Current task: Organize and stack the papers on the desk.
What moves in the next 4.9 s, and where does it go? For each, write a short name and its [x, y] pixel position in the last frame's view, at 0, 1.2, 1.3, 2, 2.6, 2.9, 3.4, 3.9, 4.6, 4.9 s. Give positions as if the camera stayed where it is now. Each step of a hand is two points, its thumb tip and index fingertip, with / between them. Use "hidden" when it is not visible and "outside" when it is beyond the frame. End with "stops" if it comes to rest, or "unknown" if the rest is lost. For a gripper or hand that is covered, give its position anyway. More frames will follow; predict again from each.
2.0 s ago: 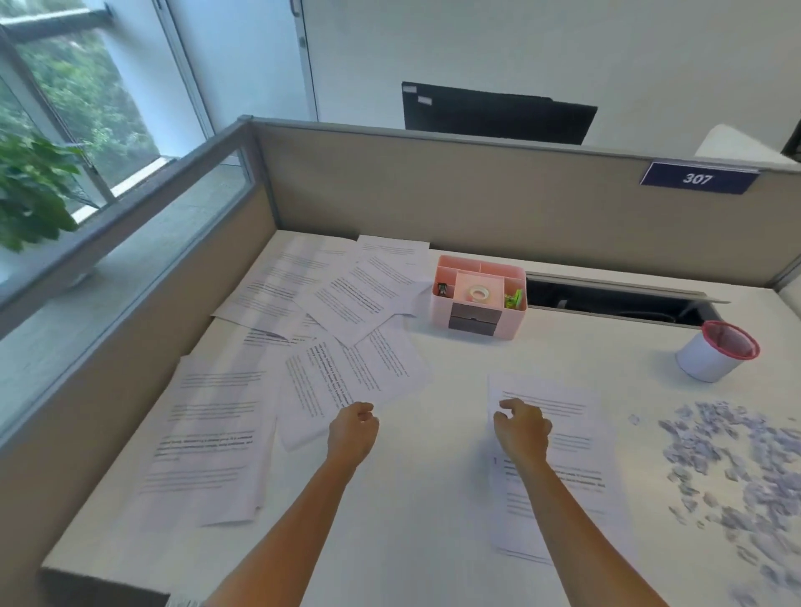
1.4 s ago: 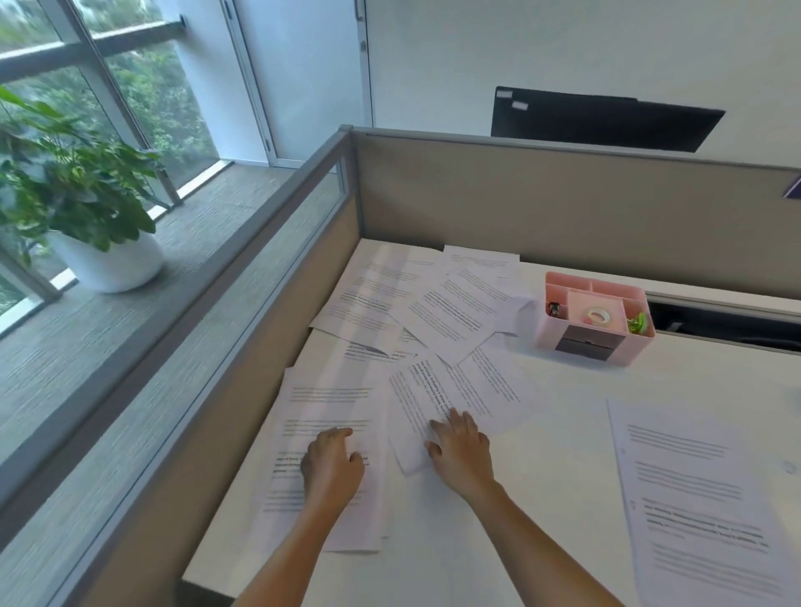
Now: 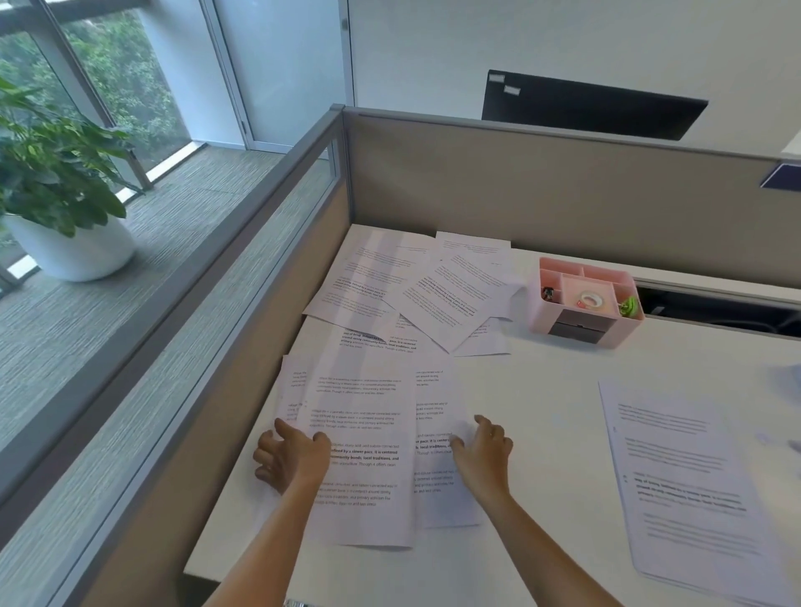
bunch of printed sheets: [360, 444] [432, 466] [446, 467] [516, 442] [568, 365] [556, 361] [548, 355] [572, 353] [709, 447] [732, 468]
left hand: [318, 437]/[279, 426] [392, 452]/[360, 429] [401, 454]/[372, 429] [454, 405]/[460, 390] [495, 329]/[499, 312] [465, 352]/[484, 340] [460, 369]/[480, 359] [484, 357]/[491, 347] [598, 418]/[602, 417] [594, 440]/[613, 444]
right hand: [452, 436]/[476, 418] [469, 446]/[466, 435] [483, 451]/[475, 438] [554, 429]/[546, 405] [615, 345]/[611, 318] [606, 371]/[600, 350] [589, 388]/[577, 380] [623, 389]/[612, 372] [771, 479]/[755, 449] outside/[785, 474]

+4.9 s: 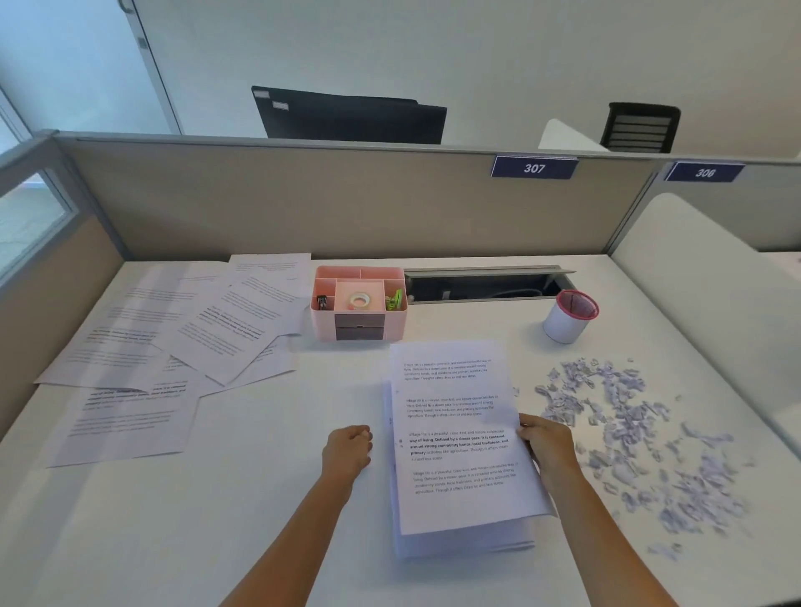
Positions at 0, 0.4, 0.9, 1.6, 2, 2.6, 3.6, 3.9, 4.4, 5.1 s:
bunch of printed sheets: [461, 432] [454, 450] [452, 457] hidden hidden hidden hidden hidden hidden hidden
bunch of printed sheets: [232, 327] [232, 327] [232, 327] [232, 327] [232, 327] [220, 322] [211, 322] [176, 348] [160, 396] [157, 418]
left hand: [360, 439]/[370, 439] [374, 449]/[384, 444] [379, 453]/[392, 446] [257, 454]/[264, 442] [130, 449]/[140, 435] [101, 398]/[90, 380] [133, 415]/[139, 401] [143, 450]/[149, 434] [75, 436]/[71, 420] [89, 485]/[53, 466]
right hand: [525, 443]/[509, 421] [518, 449]/[499, 431] [512, 447]/[505, 456] [402, 417]/[405, 406] [265, 405]/[277, 399] [193, 372]/[217, 352] [221, 363]/[218, 351] [206, 392]/[191, 383] [220, 400]/[221, 395] [184, 441]/[211, 428]

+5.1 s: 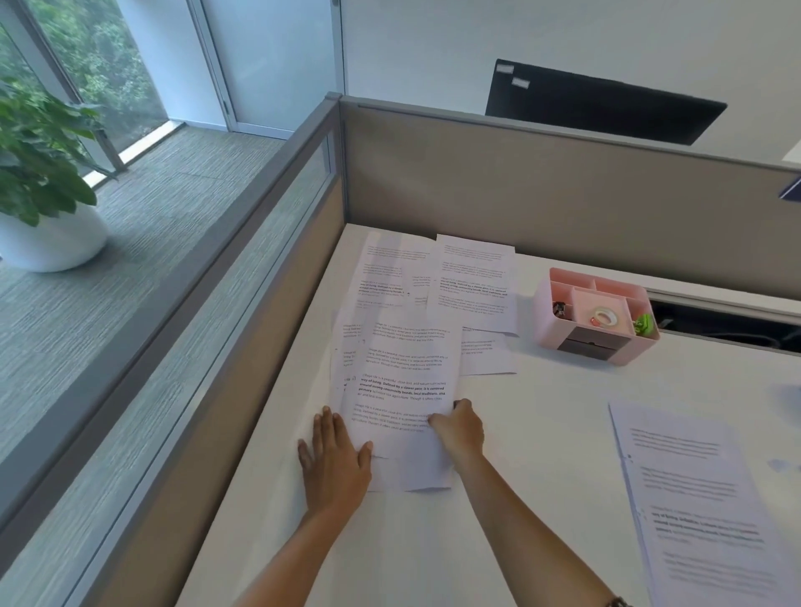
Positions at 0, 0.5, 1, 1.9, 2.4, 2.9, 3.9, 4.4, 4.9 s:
bunch of printed sheets: [400, 388] [437, 426] [465, 454] [517, 405] [539, 366] [523, 363] [644, 414] [722, 496] [715, 519]
left hand: [366, 440]/[332, 412] [387, 473]/[360, 449] [417, 494]/[393, 453] [474, 383]/[483, 375] [509, 339]/[502, 311] [461, 370]/[479, 357] [574, 395]/[575, 390] [637, 472]/[647, 480] [643, 485]/[650, 492]
right hand: [435, 421]/[452, 412] [475, 474]/[479, 451] [512, 456]/[513, 468] [576, 406]/[568, 380] [631, 358]/[627, 326] [586, 388]/[580, 363] [738, 437]/[736, 432] outside [796, 532]/[795, 522]

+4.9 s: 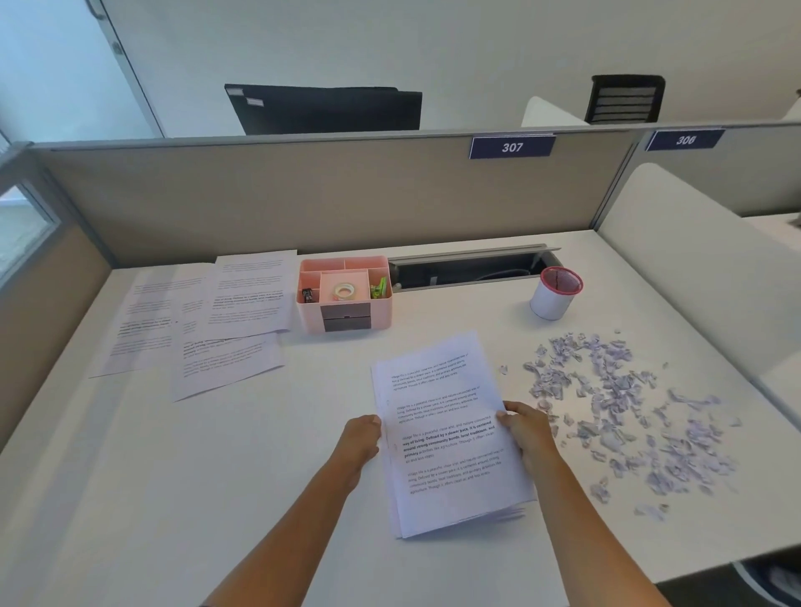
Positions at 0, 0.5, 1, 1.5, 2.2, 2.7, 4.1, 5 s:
bunch of printed sheets: [250, 295] [250, 295] [250, 295] [250, 295] [250, 295] [243, 298] [189, 373] [230, 399]
left hand: [376, 426]/[379, 430] [374, 425]/[384, 431] [336, 426]/[341, 418] [208, 425]/[216, 416] [103, 400]/[103, 384] [120, 374]/[111, 356] [108, 404]/[86, 380] [148, 435]/[135, 410]
right hand: [498, 418]/[493, 410] [494, 428]/[497, 424] [483, 417]/[496, 401] [357, 398]/[369, 378] [203, 395]/[214, 353] [184, 387]/[196, 337] [186, 393]/[211, 344] [232, 402]/[239, 389]

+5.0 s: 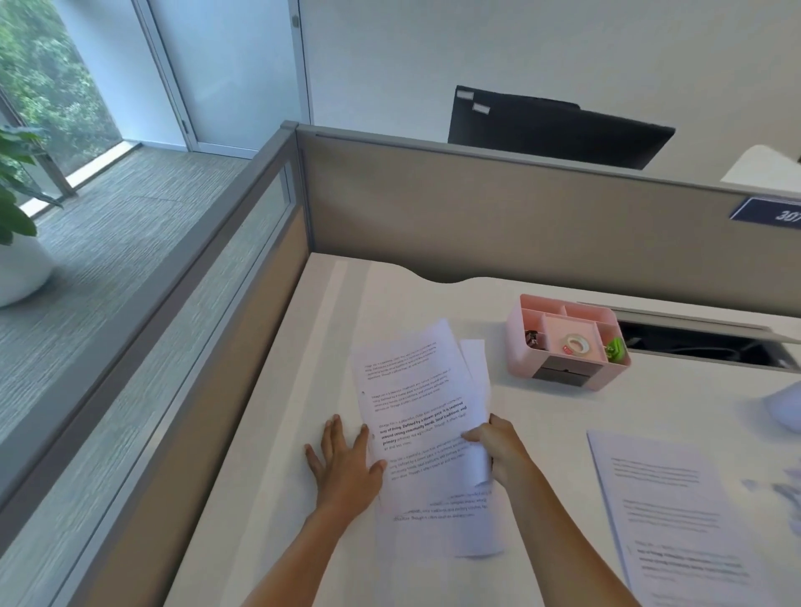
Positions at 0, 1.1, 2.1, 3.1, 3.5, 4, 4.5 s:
bunch of printed sheets: [423, 423] [489, 384] [482, 388] [509, 396] [585, 442] [648, 511] [647, 543]
left hand: [380, 457]/[360, 422] [474, 400]/[472, 384] [425, 409]/[445, 397] [461, 402]/[473, 395] [556, 459]/[563, 452] [619, 525]/[587, 499] [635, 540]/[642, 539]
right hand: [462, 444]/[462, 429] [565, 420]/[565, 393] [563, 427]/[561, 404] [605, 431]/[598, 419] [706, 479]/[699, 466] [787, 552]/[779, 537] [764, 567]/[758, 555]

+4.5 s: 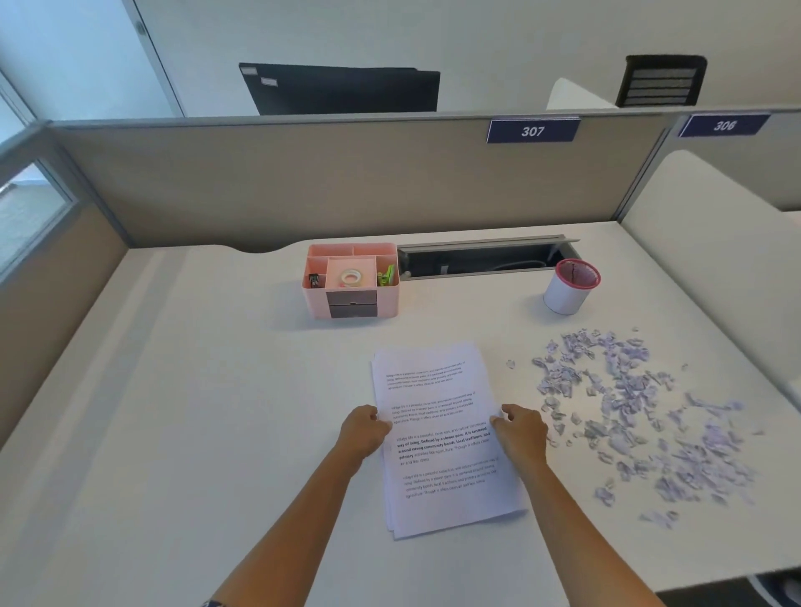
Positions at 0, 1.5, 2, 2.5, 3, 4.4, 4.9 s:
stack of printed papers: [453, 519] [400, 362] [386, 354] [388, 348] [376, 345] [394, 395] [408, 383]
left hand: [387, 427]/[384, 424] [346, 356]/[353, 347] [325, 359]/[331, 336] [326, 372]/[337, 347] [317, 359]/[328, 339] [314, 388]/[318, 386] [322, 399]/[330, 392]
right hand: [494, 422]/[501, 416] [449, 373]/[442, 354] [443, 350]/[437, 323] [434, 374]/[425, 343] [433, 348]/[428, 340] [455, 385]/[449, 371] [467, 395]/[467, 377]

